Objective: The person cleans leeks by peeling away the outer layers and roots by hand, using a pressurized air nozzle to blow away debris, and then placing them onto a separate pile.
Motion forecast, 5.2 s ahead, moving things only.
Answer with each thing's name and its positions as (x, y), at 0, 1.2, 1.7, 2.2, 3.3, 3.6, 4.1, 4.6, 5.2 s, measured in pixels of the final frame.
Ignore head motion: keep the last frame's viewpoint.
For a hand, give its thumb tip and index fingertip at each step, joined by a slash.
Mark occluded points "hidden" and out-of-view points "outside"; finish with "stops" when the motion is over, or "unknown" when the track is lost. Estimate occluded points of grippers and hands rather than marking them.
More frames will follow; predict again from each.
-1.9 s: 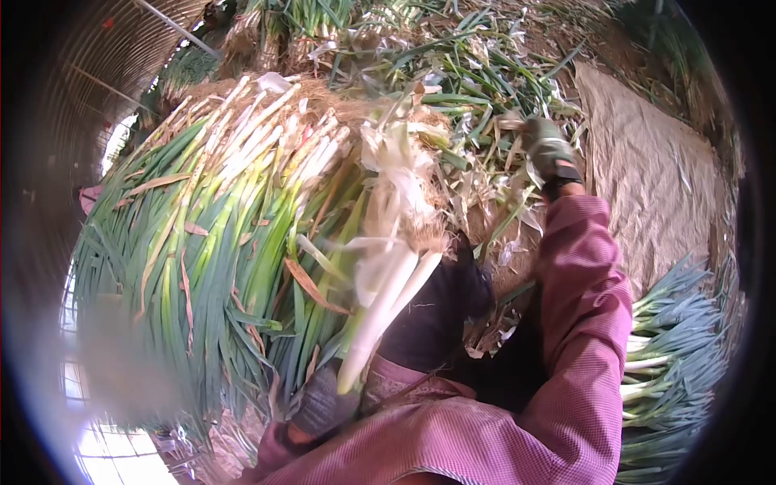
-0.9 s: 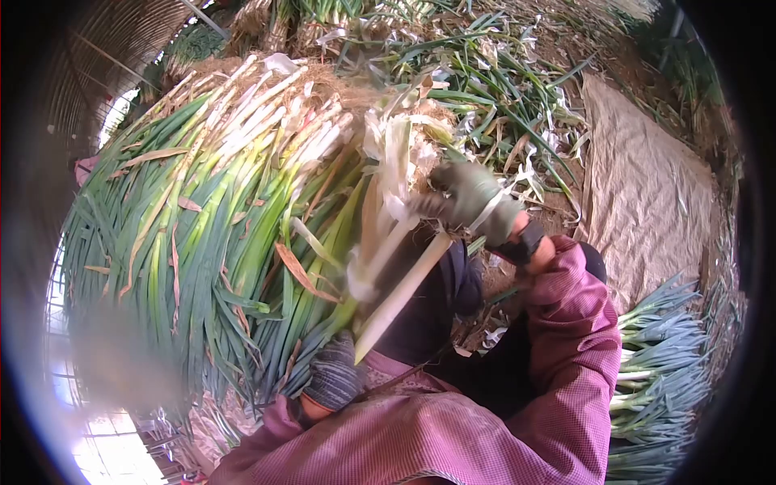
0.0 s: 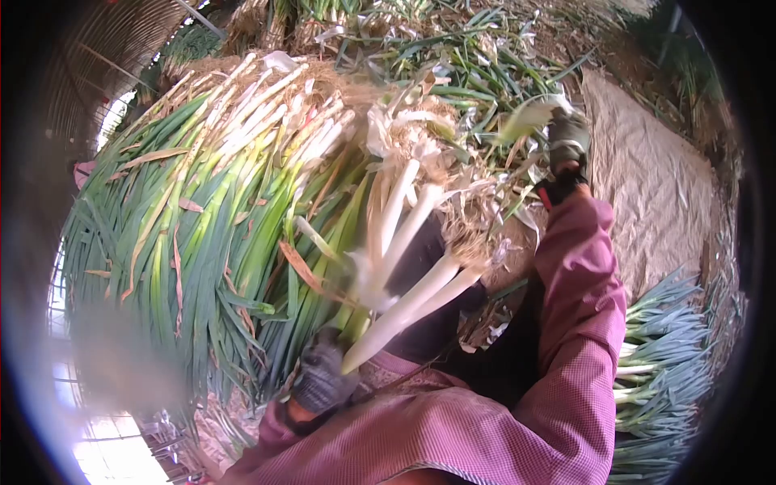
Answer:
bunch of leeks: (378, 303) (301, 269) (370, 299) (662, 420) (619, 414) (636, 404) (636, 404) (636, 404) hidden
small bunch of leeks: hidden hidden hidden (454, 305) (454, 305) (454, 305) (454, 305) (454, 305) (353, 309)
left hand: (358, 360)/(351, 330) (312, 322)/(313, 281) (330, 349)/(325, 320) (279, 283)/(273, 264) (574, 415)/(575, 409) (586, 422)/(591, 413) (407, 329)/(407, 310) (337, 340)/(330, 325) (353, 347)/(345, 330)
right hand: (536, 115)/(543, 118) (483, 178)/(493, 134) (364, 305)/(334, 283) (640, 414)/(640, 412) (606, 414)/(605, 403) (620, 403)/(615, 398) (662, 358)/(663, 356) (611, 369)/(613, 365) (535, 192)/(530, 152)

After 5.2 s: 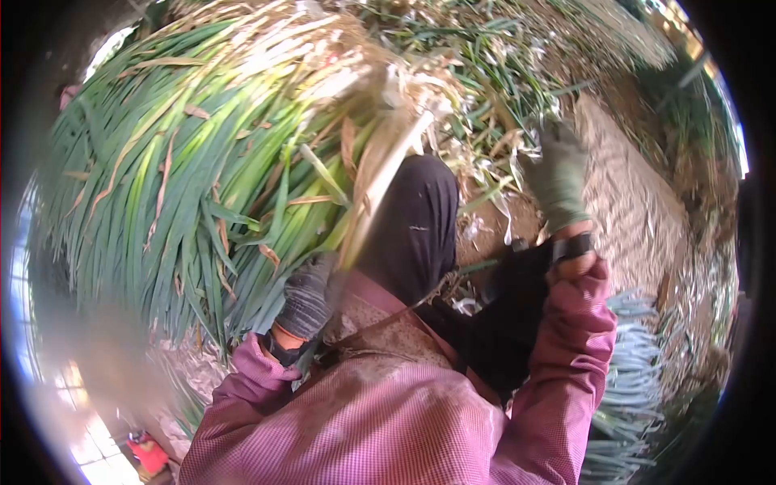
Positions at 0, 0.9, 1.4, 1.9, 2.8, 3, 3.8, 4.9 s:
small bunch of leeks: (364, 218) (365, 218) (387, 185) (359, 174) (357, 194) (323, 196) (325, 183) (340, 193)
leek outer leaf with pale sheath: hidden hidden hidden hidden (460, 78) (454, 81) (487, 67) (487, 67)
left hand: (341, 275)/(336, 255) (335, 202)/(315, 168) (397, 215)/(381, 178) (369, 201)/(363, 174) (364, 262)/(370, 225) (342, 250)/(338, 218) (344, 239)/(349, 205) (342, 243)/(352, 205)
right hand: (533, 157)/(535, 122) (402, 148)/(394, 143) (422, 140)/(411, 125) (418, 122)/(425, 104) (490, 92)/(500, 91) (486, 110)/(494, 108) (492, 103)/(500, 81) (445, 106)/(447, 98)

